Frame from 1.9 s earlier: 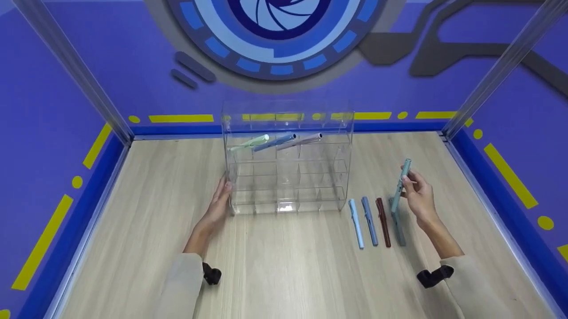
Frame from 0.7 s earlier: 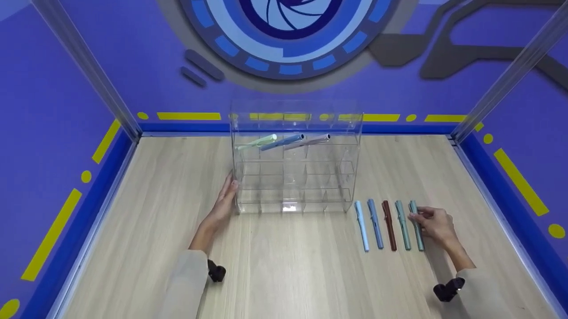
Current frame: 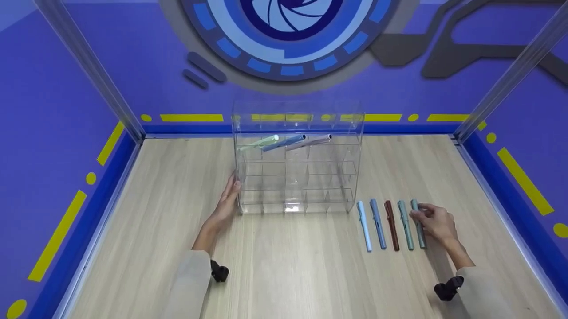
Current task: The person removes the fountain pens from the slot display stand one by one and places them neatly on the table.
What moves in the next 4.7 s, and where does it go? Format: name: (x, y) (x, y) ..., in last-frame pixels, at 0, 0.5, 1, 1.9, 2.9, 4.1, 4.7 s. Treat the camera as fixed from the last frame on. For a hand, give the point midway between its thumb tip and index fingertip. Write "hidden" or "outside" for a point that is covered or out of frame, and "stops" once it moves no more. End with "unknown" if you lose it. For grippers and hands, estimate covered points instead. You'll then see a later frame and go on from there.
pale pink fountain pen: (310, 143) (310, 143) (310, 143) (310, 143) (307, 141) (392, 157) (429, 189)
right hand: (417, 211) (414, 201) (379, 178) (333, 140) (313, 141) (403, 143) (435, 175)

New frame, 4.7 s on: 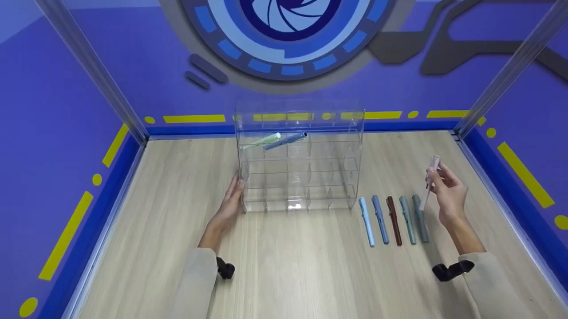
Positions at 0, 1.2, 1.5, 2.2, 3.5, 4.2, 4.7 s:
pale pink fountain pen: (430, 183) (433, 220) stops
right hand: (435, 170) (432, 209) (431, 207) (440, 202) (342, 149) (298, 141) (301, 137)

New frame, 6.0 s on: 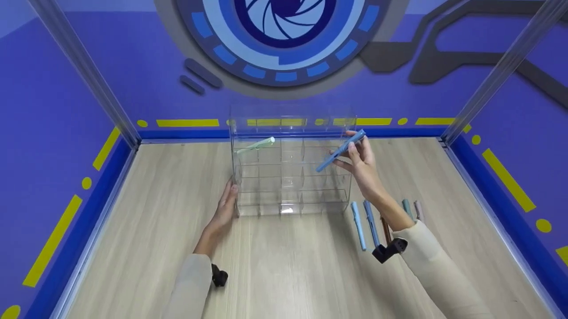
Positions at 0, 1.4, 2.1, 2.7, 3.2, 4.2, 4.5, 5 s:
blue fountain pen: (341, 151) (379, 172) (398, 182) (420, 191) (438, 204) (437, 223) (435, 222) (432, 219)
right hand: (350, 141) (385, 160) (401, 173) (422, 184) (440, 198) (436, 219) (435, 218) (433, 203)

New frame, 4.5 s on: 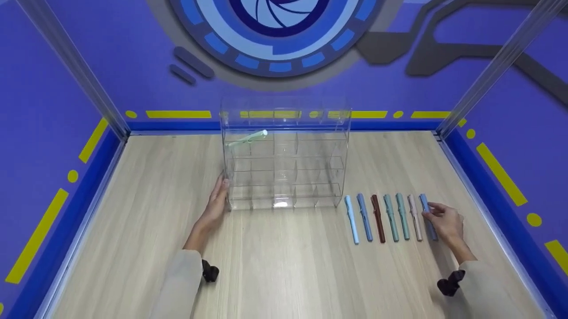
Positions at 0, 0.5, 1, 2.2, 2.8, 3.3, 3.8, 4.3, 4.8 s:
light green fountain pen: (248, 138) (248, 138) (248, 138) (248, 138) (248, 139) (255, 136) (278, 131) (306, 132) (332, 143)
right hand: (428, 212) (426, 197) (385, 176) (286, 149) (255, 138) (261, 137) (284, 130) (314, 128) (336, 134)

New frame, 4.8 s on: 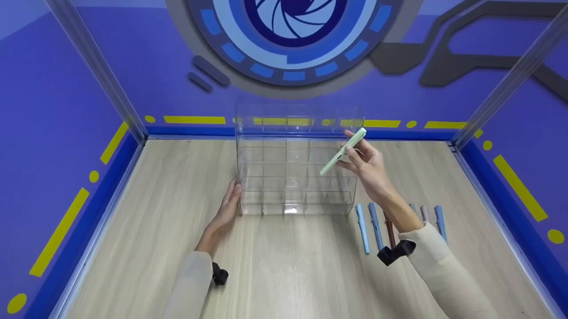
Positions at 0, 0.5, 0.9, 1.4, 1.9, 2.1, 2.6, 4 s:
light green fountain pen: (343, 152) (359, 162) (367, 161) (386, 169) (415, 181) (424, 187) (441, 203) (455, 230)
right hand: (348, 142) (361, 151) (370, 154) (390, 161) (416, 173) (425, 179) (440, 197) (455, 226)

